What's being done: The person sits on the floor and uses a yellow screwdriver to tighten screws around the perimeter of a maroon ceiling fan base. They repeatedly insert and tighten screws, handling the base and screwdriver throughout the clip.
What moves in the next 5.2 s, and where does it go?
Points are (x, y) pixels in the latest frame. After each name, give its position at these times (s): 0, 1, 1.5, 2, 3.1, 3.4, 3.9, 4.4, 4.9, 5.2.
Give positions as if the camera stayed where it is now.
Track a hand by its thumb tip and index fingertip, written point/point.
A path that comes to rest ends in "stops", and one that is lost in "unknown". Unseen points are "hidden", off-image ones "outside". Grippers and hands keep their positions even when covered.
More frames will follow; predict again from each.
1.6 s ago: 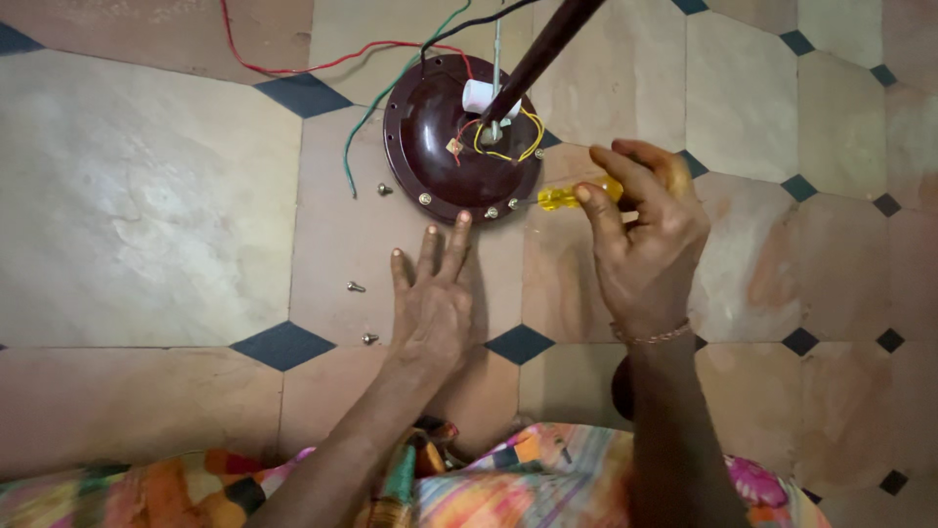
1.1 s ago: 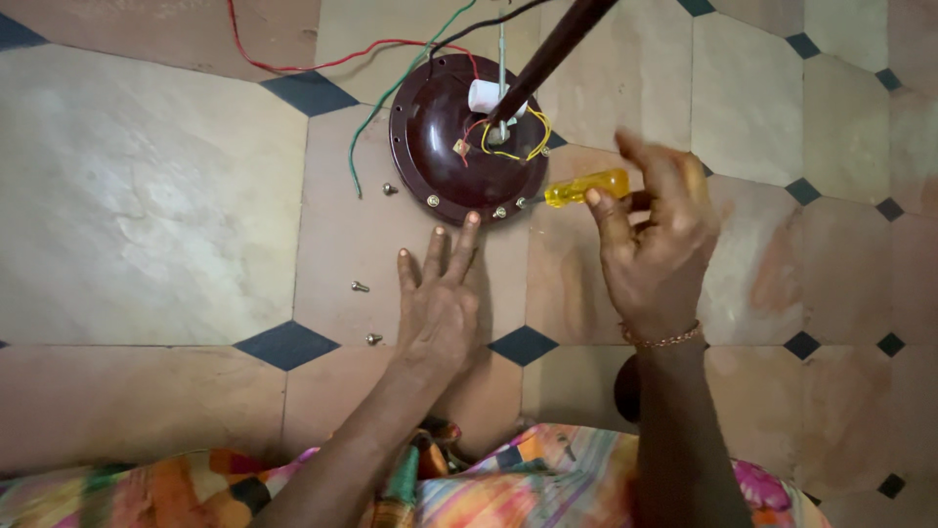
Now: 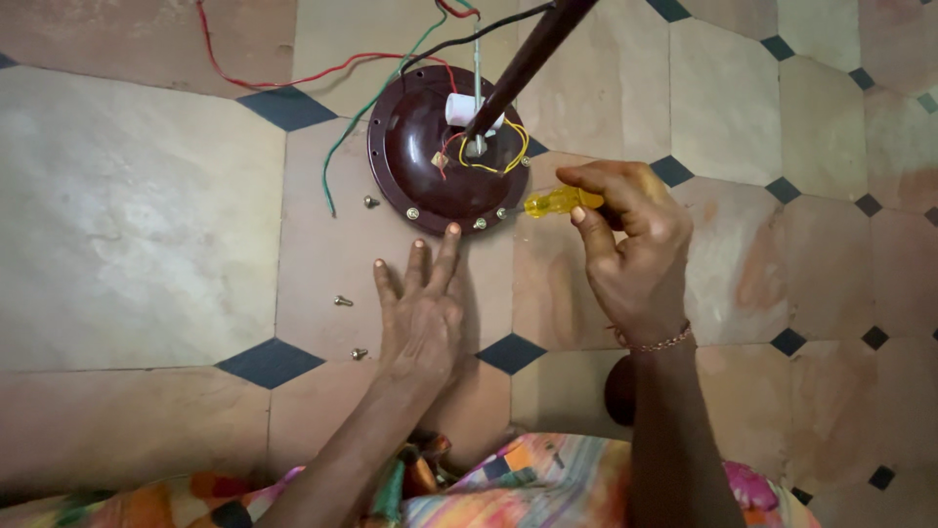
left hand: (442, 310)/(447, 260) (440, 305)/(437, 265) (447, 298)/(443, 253) (442, 309)/(442, 264) (446, 308)/(442, 278) (450, 296)/(450, 240) (446, 314)/(442, 295) (441, 318)/(440, 303) (439, 315)/(440, 288) (443, 312)/(443, 286)

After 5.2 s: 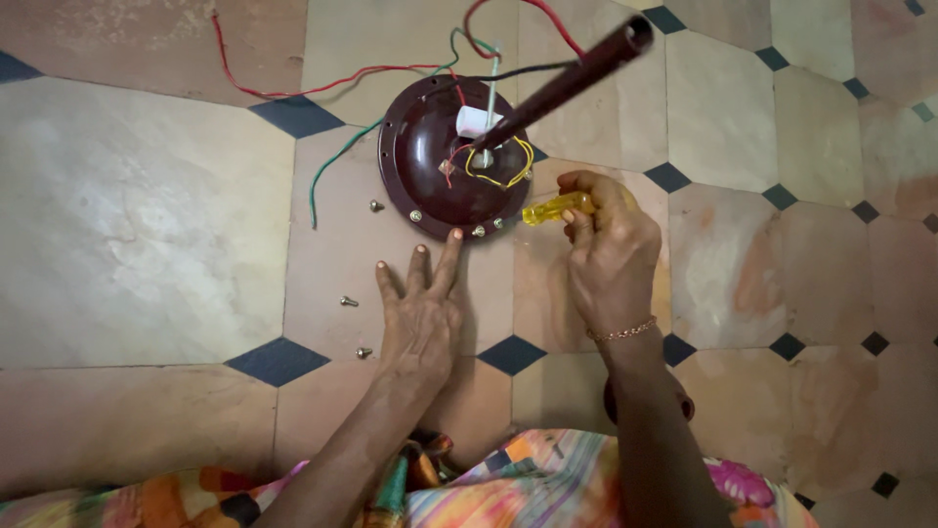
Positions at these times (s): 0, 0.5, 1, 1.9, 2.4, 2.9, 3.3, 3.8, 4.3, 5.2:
yellow screwdriver: (551, 210) (586, 204) (562, 211) (538, 220) (567, 214) (543, 295) (537, 286) (537, 286) hidden hidden
small silver screw: (479, 232) (479, 232) (484, 227) (487, 235) (509, 246) (509, 246) (511, 244) (492, 239) stops
left hand: (443, 316)/(444, 290) (452, 305)/(461, 253) (433, 323)/(435, 304) (438, 323)/(441, 300) (440, 321)/(445, 286) (444, 324)/(445, 295) (446, 326)/(450, 289) (450, 325)/(448, 303) stops
right hand: (578, 207)/(573, 178) (621, 182)/(624, 186) (594, 185)/(597, 183) (569, 198)/(570, 182) (597, 194)/(603, 189) (546, 245)/(556, 214) (517, 241)/(518, 231) (507, 229)/(505, 218) (501, 228)/(495, 210) (497, 230)/(492, 221)

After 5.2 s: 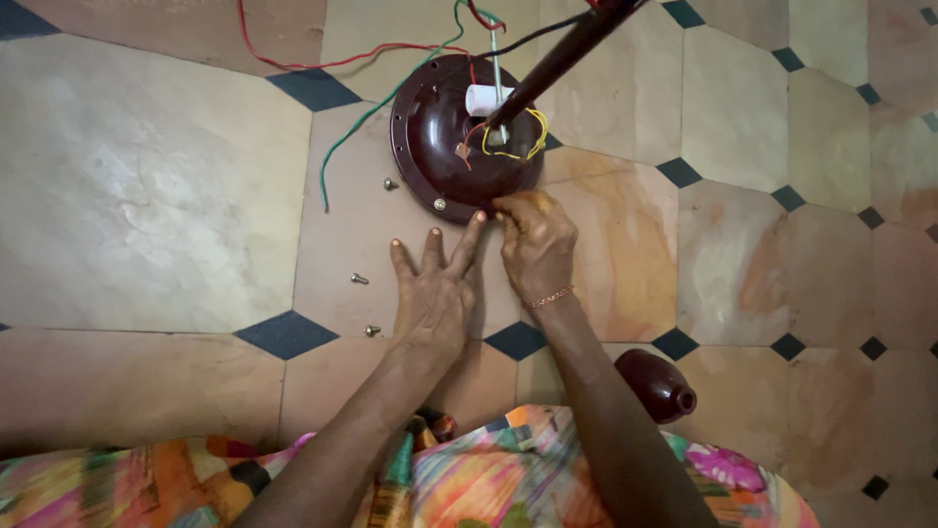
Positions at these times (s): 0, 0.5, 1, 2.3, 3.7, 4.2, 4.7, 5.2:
yellow screwdriver: hidden hidden (541, 268) (581, 174) (570, 177) (557, 180) stops
right hand: (506, 209)/(501, 199) (496, 204)/(508, 196) (520, 239)/(555, 216) (593, 160)/(611, 141) (576, 164)/(596, 144) (585, 177)/(574, 123) (579, 178)/(570, 139) (561, 171)/(580, 139)

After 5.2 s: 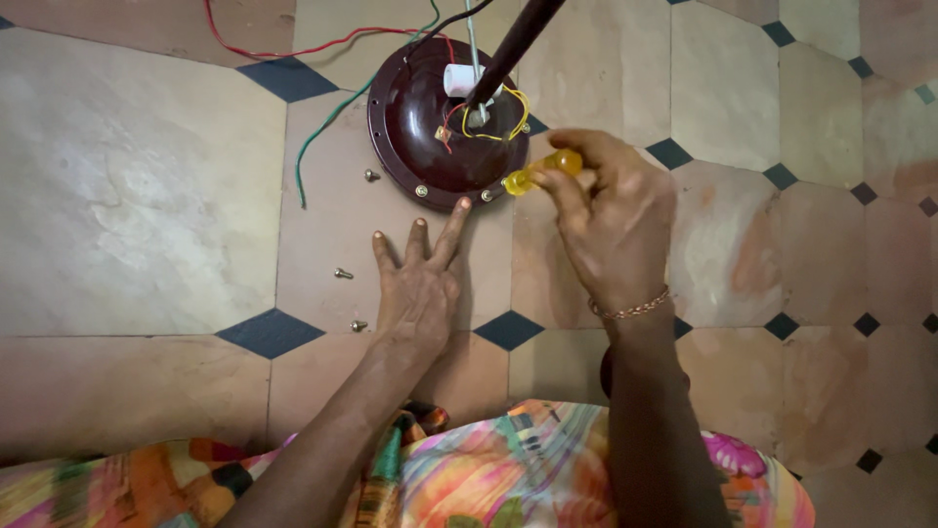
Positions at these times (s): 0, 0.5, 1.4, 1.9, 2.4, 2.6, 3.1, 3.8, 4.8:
right hand: (541, 162)/(559, 128) (544, 160)/(561, 142) (555, 157)/(572, 145) (545, 166)/(576, 153) (538, 161)/(566, 144) (548, 182)/(538, 155) (546, 171)/(540, 151) (560, 155)/(574, 148) (552, 186)/(551, 147)

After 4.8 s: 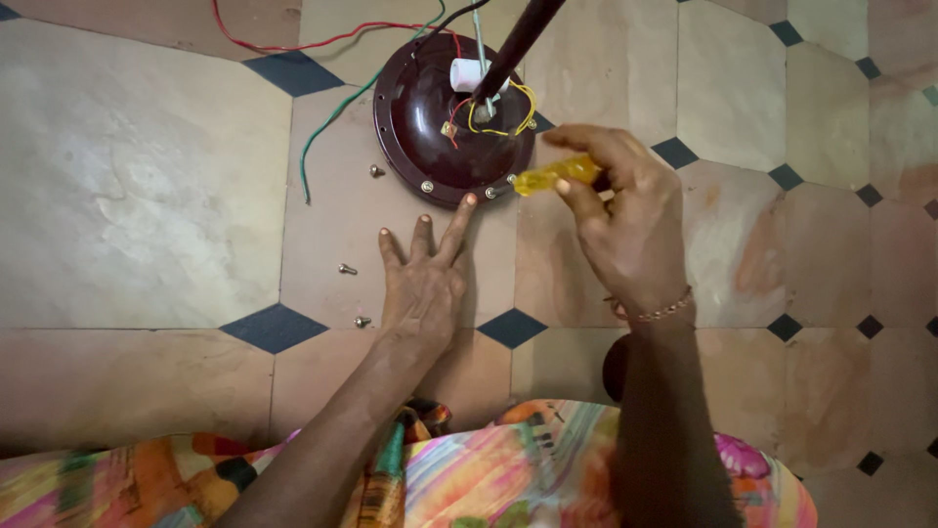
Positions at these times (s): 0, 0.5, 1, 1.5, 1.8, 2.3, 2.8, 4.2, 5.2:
yellow screwdriver: (547, 179) (544, 176) (538, 174) (526, 171) (528, 172) (558, 152) (587, 148) (537, 176) (526, 196)
small silver screw: (511, 177) (511, 177) hidden hidden hidden (530, 143) (539, 140) (523, 162) (523, 162)
small silver screw: (491, 192) (491, 191) (489, 190) (478, 197) (476, 198) (522, 168) (527, 163) (511, 185) hidden
small silver screw: (427, 186) (427, 186) (427, 186) (416, 179) (417, 177) (469, 199) (485, 203) (479, 206) (479, 212)
left hand: (443, 295)/(448, 265) (445, 297)/(446, 266) (443, 292)/(447, 255) (436, 287)/(440, 256) (435, 287)/(439, 256) (442, 299)/(457, 243) (446, 258)/(435, 196) stops
right hand: (559, 181)/(559, 142) (571, 174)/(548, 150) (570, 170)/(550, 142) (544, 155)/(549, 134) (547, 151)/(561, 138) (568, 137)/(574, 125) (617, 126)/(619, 122) (572, 155)/(559, 148) (532, 196)/(533, 156)

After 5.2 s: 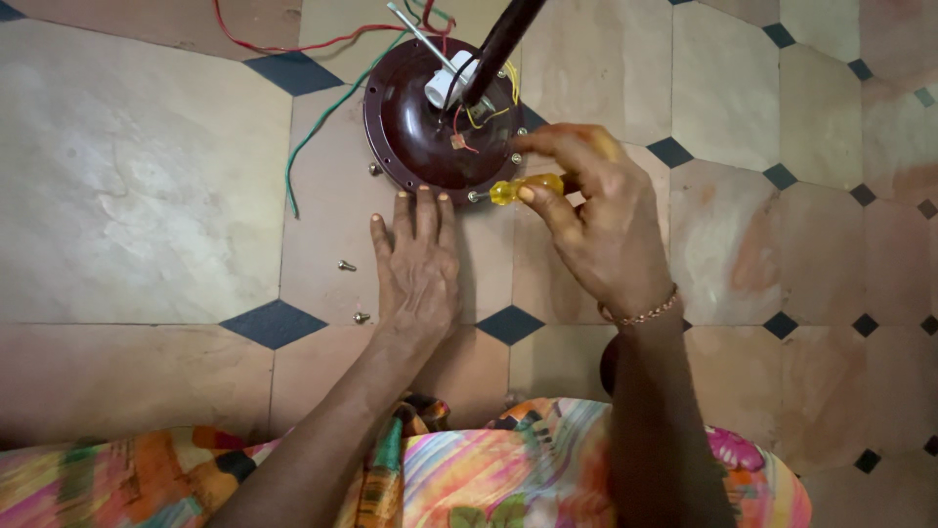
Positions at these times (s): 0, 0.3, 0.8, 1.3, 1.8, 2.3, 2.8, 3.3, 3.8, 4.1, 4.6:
yellow screwdriver: (520, 189) (524, 186) (537, 180) (530, 176) (521, 183) (524, 178) (533, 180) (532, 167) (540, 168) (542, 176) (554, 166)
small silver screw: (516, 157) (516, 157) (516, 157) (516, 157) (516, 157) (516, 157) (516, 157) (520, 150) (518, 144) (517, 133) (515, 116)
small silver screw: (472, 197) (473, 196) (475, 195) (474, 195) (475, 194) (477, 195) (478, 196) (481, 193) (484, 190) (493, 184) (502, 173)
left hand: (442, 256)/(437, 193) (441, 260)/(437, 195) (442, 257)/(439, 194) (445, 258)/(443, 196) (446, 261)/(443, 197) (454, 256)/(444, 198) (454, 254)/(445, 198) (468, 256)/(452, 199) (461, 269)/(453, 219) (460, 283)/(461, 231) (463, 288)/(468, 244)
right hand: (526, 188)/(526, 150) (537, 163)/(542, 155) (538, 173)/(550, 137) (546, 180)/(535, 148) (546, 181)/(525, 166) (536, 178)/(523, 163) (553, 181)/(548, 150) (555, 165)/(537, 122) (546, 161)/(562, 112) (558, 151)/(567, 150) (566, 136)/(587, 140)

